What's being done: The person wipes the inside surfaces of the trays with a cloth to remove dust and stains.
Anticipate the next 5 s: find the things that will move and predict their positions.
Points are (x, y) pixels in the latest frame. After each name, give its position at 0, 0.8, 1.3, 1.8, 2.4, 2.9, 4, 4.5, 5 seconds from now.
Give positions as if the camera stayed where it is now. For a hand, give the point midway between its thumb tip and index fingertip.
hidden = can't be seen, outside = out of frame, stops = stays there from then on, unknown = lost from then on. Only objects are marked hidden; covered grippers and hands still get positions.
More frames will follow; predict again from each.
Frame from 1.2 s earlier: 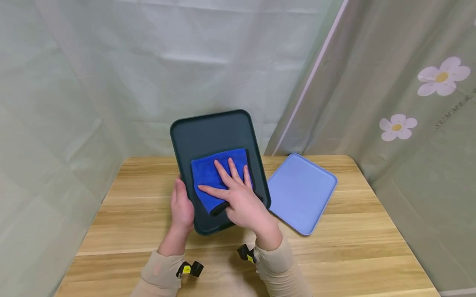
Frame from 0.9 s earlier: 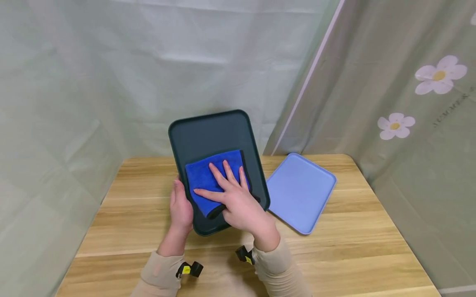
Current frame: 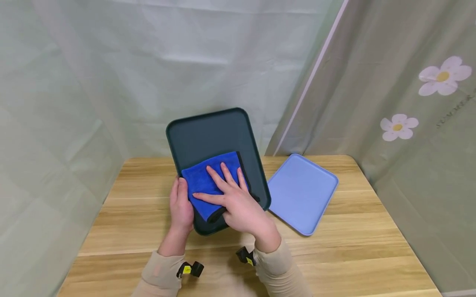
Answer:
blue cloth with black trim: (213, 184) (224, 179) (228, 177) (225, 178) (213, 186) (209, 189) (218, 185) (228, 180) (228, 179)
left hand: (176, 171) (168, 173) (166, 174) (166, 174) (165, 170) (167, 171) (169, 169) (163, 172) (164, 172)
right hand: (205, 201) (216, 194) (218, 191) (215, 193) (203, 203) (200, 206) (212, 201) (220, 194) (220, 194)

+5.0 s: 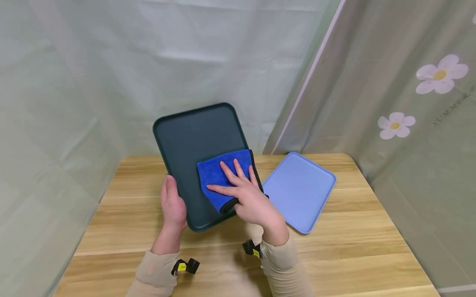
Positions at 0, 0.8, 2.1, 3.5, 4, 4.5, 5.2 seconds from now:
blue cloth with black trim: (226, 178) (210, 189) (208, 192) (223, 183) (215, 189) (205, 197) (207, 195)
right hand: (218, 193) (203, 205) (202, 209) (216, 196) (208, 204) (199, 214) (203, 211)

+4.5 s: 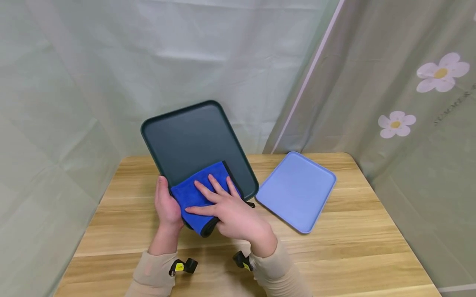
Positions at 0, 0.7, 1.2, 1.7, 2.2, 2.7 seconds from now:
blue cloth with black trim: (205, 197) (206, 195) (215, 189) (219, 186) stops
right hand: (199, 214) (202, 211) (210, 203) (215, 199) (217, 197) (213, 200)

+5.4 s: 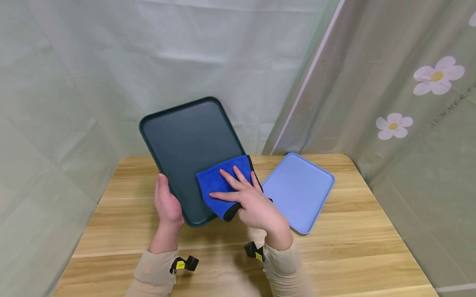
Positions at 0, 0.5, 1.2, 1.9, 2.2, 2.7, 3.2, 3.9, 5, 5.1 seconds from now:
dark green tray: (199, 160) (198, 160) (195, 159) (194, 160) (193, 159) (194, 159) (194, 159) (192, 158) stops
blue cloth with black trim: (226, 186) (225, 188) (212, 197) (208, 202) (215, 197) (225, 191) (228, 189) (220, 195) (210, 203) (213, 201)
right hand: (221, 200) (219, 202) (207, 215) (204, 219) (213, 213) (222, 205) (224, 204) (216, 211) (209, 219) (212, 217)

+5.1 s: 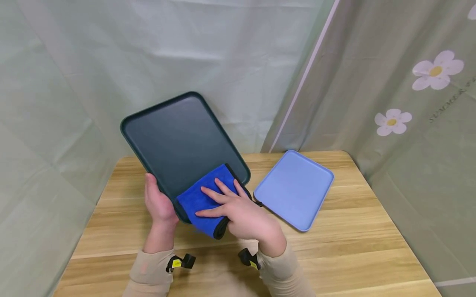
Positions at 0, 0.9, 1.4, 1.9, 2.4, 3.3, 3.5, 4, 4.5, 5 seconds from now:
dark green tray: (186, 156) (186, 157) (182, 155) (179, 156) stops
blue cloth with black trim: (211, 200) (229, 188) (228, 188) (217, 194) (204, 206) (227, 188) (227, 189) (223, 196) (205, 211) (219, 197)
left hand: (143, 167) (143, 167) (141, 167) (138, 167) stops
right hand: (210, 216) (225, 201) (224, 202) (213, 209) (197, 225) (225, 203) (225, 204) (219, 212) (201, 228) (219, 212)

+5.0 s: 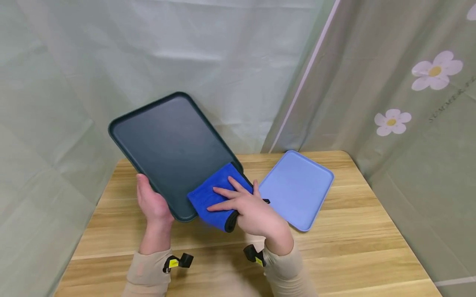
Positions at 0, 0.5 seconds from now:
blue cloth with black trim: (220, 196) (229, 190)
right hand: (220, 212) (229, 202)

